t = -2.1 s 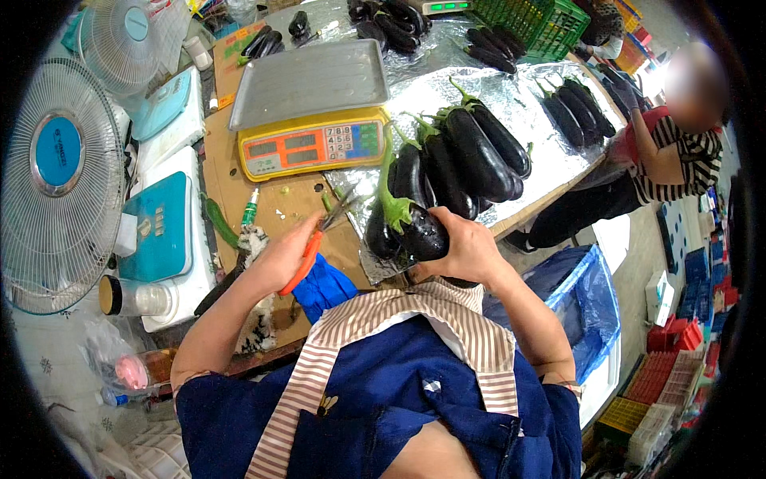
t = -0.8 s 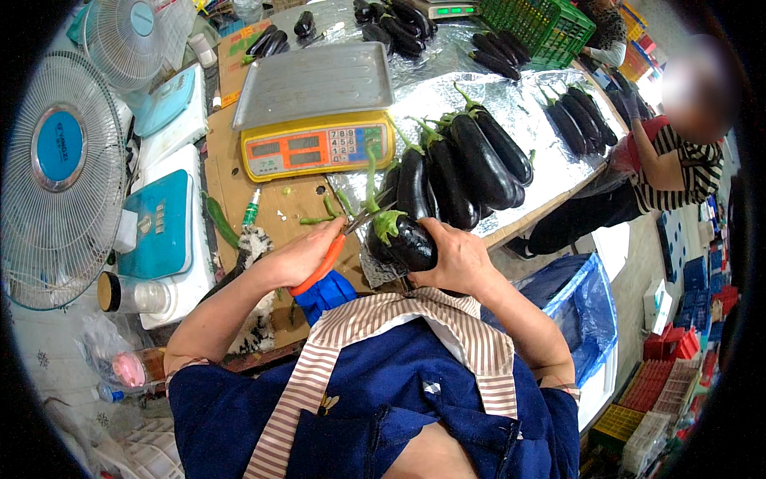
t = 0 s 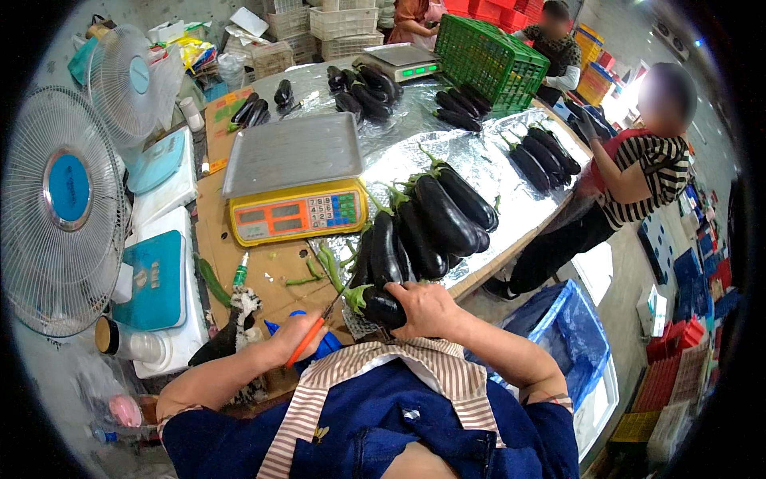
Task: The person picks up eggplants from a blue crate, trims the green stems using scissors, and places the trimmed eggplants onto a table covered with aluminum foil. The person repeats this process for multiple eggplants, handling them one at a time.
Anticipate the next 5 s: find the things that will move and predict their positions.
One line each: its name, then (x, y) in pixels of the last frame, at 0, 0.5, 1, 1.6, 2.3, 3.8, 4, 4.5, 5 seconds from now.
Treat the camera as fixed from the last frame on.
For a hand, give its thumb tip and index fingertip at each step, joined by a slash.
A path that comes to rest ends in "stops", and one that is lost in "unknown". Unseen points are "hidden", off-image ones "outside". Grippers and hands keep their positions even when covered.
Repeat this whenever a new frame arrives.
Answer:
large dark purple eggplant: (381, 307) (377, 324) (432, 287) (459, 257) (411, 217) (349, 83) hidden hidden hidden
orange-handled scissors: (317, 325) (307, 309) (288, 335) stops
left hand: (325, 332)/(318, 326) (310, 321)/(303, 302) (336, 288)/(336, 270) (426, 290)/(420, 259) (366, 223)/(407, 241) (376, 85)/(364, 83) (399, 100)/(394, 94) (335, 234)/(337, 215) (316, 282)/(317, 268)
right hand: (396, 327)/(390, 288) (398, 340)/(380, 303) (433, 316)/(419, 264) (492, 229)/(449, 227) (529, 218)/(527, 213) (499, 238)/(508, 229) (498, 233)/(508, 226) (507, 233)/(523, 229) (521, 314)/(545, 304)

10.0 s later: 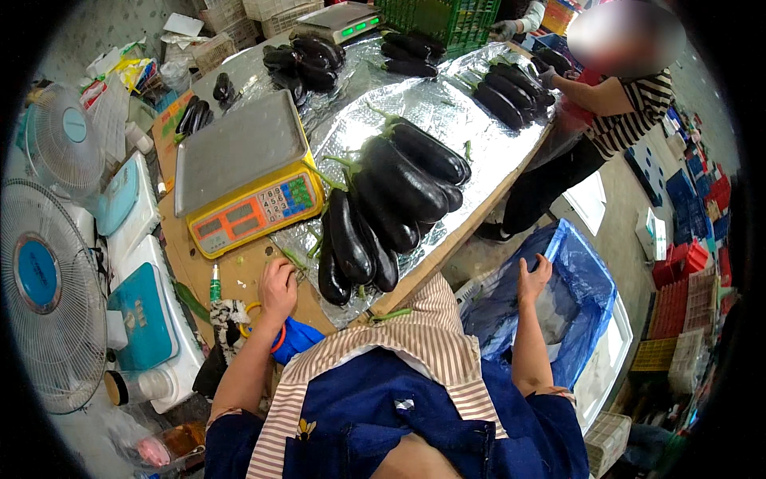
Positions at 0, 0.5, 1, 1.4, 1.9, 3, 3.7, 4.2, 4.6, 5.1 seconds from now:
left hand: (291, 275)/(293, 269) (294, 275)/(294, 269) (419, 203)/(412, 163) unknown

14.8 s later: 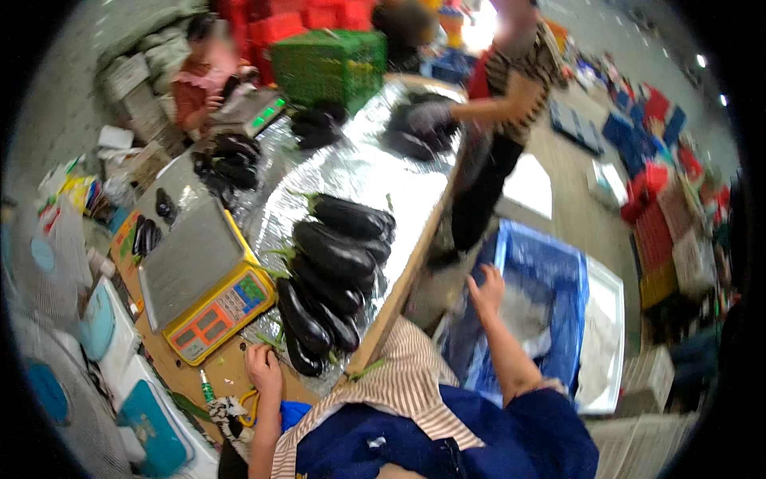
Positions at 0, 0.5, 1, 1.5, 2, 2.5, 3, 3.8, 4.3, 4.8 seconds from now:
white packing paper sheet: (525, 311) (525, 311) (512, 318) (520, 307) (510, 316) (556, 291) (599, 316) (583, 314) stops
left hand: (270, 354)/(268, 349) (257, 355)/(254, 347) (255, 355)/(252, 349) (258, 355)/(255, 349) (259, 356)/(255, 349) (257, 354)/(253, 346) (259, 353)/(256, 346) (255, 353)/(251, 346) (254, 357)/(251, 350) (266, 359)/(262, 353)
right hand: (470, 279)/(483, 267) (498, 293)/(506, 284) (506, 362)/(510, 340) (574, 292)/(570, 295) (491, 359)/(493, 339) (581, 299)/(581, 294) (646, 338)/(649, 343) (482, 371)/(488, 353) (498, 337)/(503, 326) (476, 332)/(491, 328)

